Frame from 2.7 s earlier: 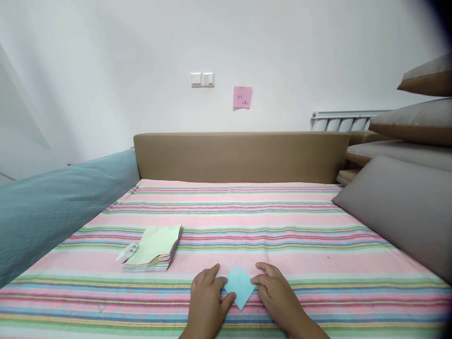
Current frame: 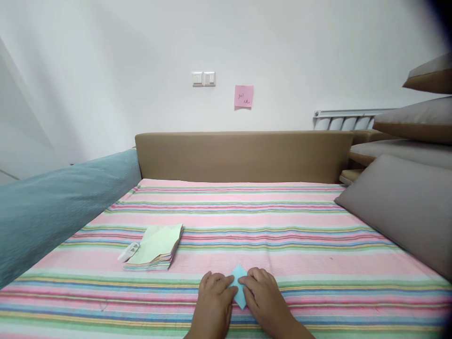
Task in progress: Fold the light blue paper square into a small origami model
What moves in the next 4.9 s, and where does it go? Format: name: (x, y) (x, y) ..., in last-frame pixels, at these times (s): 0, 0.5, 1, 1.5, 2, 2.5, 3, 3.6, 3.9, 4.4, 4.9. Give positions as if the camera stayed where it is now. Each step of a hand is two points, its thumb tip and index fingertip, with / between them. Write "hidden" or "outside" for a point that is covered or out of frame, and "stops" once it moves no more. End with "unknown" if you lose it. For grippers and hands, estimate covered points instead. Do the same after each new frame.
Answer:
left hand: (228, 296)/(240, 291) (228, 299)/(241, 294) (227, 299)/(241, 294) (228, 299)/(241, 294) (227, 298)/(241, 293) (223, 299)/(236, 276) (223, 301)/(237, 281) (223, 302)/(238, 283) (222, 303)/(238, 284) (225, 302)/(239, 292) (225, 301)/(239, 295)
right hand: (248, 287)/(238, 284) (245, 285)/(234, 274) (247, 279)/(235, 268) (249, 279)/(238, 265) (258, 285)/(246, 276) (246, 306)/(229, 297) (253, 309)/(238, 310) (251, 303)/(241, 302) (244, 295)/(235, 280) (251, 290)/(242, 283) (252, 291)/(249, 282)

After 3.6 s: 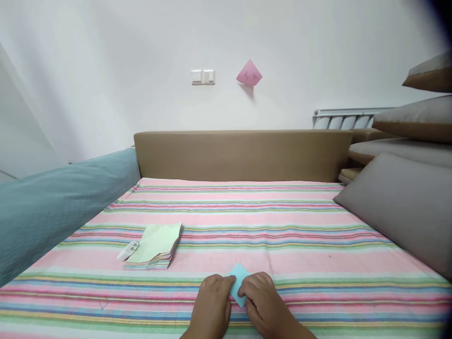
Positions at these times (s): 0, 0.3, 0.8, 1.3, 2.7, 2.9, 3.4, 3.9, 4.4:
left hand: (222, 300)/(237, 281) (222, 301)/(237, 282) (224, 300)/(238, 290) stops
right hand: (250, 301)/(240, 300) (243, 293)/(234, 278) (250, 289)/(242, 281) (251, 289)/(248, 280) (246, 289)/(236, 278) (247, 284)/(241, 270) (245, 286)/(235, 275) stops

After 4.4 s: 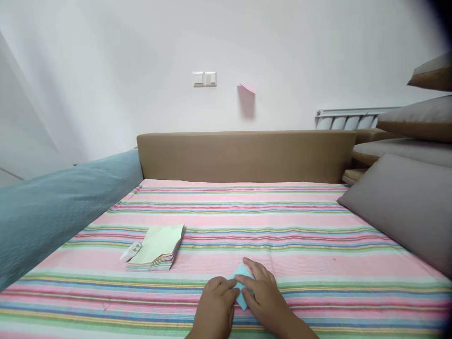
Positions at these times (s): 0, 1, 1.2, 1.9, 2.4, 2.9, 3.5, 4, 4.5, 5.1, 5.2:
right hand: (246, 288)/(235, 275) (258, 301)/(246, 305) (259, 300)/(249, 308) (254, 292)/(250, 271) (254, 292)/(251, 272) (254, 291)/(251, 273) (259, 284)/(248, 271) (256, 283)/(251, 271) (255, 281)/(252, 285) (254, 278)/(255, 287) (255, 279)/(256, 287)

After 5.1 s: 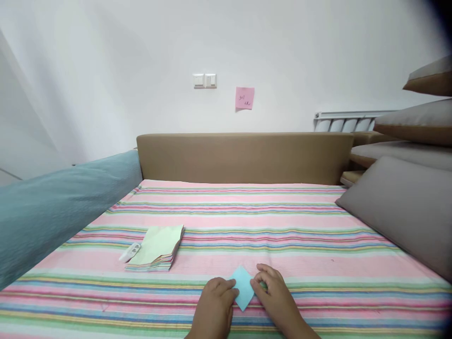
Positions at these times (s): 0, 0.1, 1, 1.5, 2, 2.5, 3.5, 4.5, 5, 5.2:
right hand: (254, 279)/(255, 288) (255, 280)/(255, 288) (252, 287)/(246, 274) (246, 288)/(235, 277) (247, 281)/(237, 269) (247, 281)/(240, 270) (242, 305)/(240, 313) (245, 284)/(238, 275) (246, 284)/(241, 287) (245, 287)/(241, 294)

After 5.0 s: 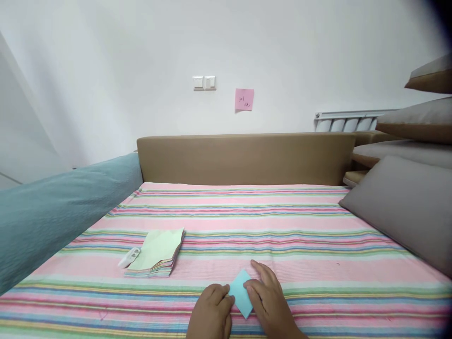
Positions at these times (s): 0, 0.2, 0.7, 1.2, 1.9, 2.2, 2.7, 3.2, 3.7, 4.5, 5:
right hand: (249, 290)/(244, 293) (248, 292)/(244, 300) (254, 282)/(249, 291) (246, 280)/(239, 278) (254, 294)/(247, 287) (261, 294)/(255, 292) (265, 293)/(257, 292) (254, 303)/(240, 297) (268, 291)/(258, 292) stops

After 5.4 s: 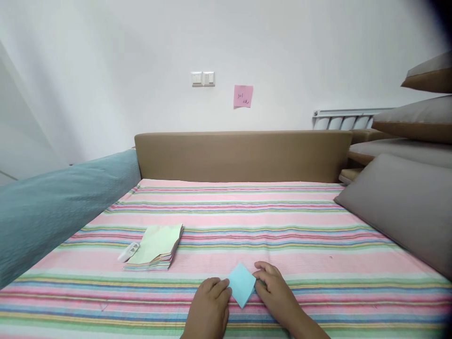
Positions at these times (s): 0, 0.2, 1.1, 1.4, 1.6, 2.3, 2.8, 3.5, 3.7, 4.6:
left hand: (223, 300)/(235, 291) (222, 300)/(235, 291) (222, 301)/(235, 293) (220, 302)/(234, 293) (220, 301)/(234, 292) (221, 302)/(236, 280) (215, 297)/(226, 282) (215, 298)/(225, 280) (221, 291)/(225, 283) (221, 289)/(228, 276)

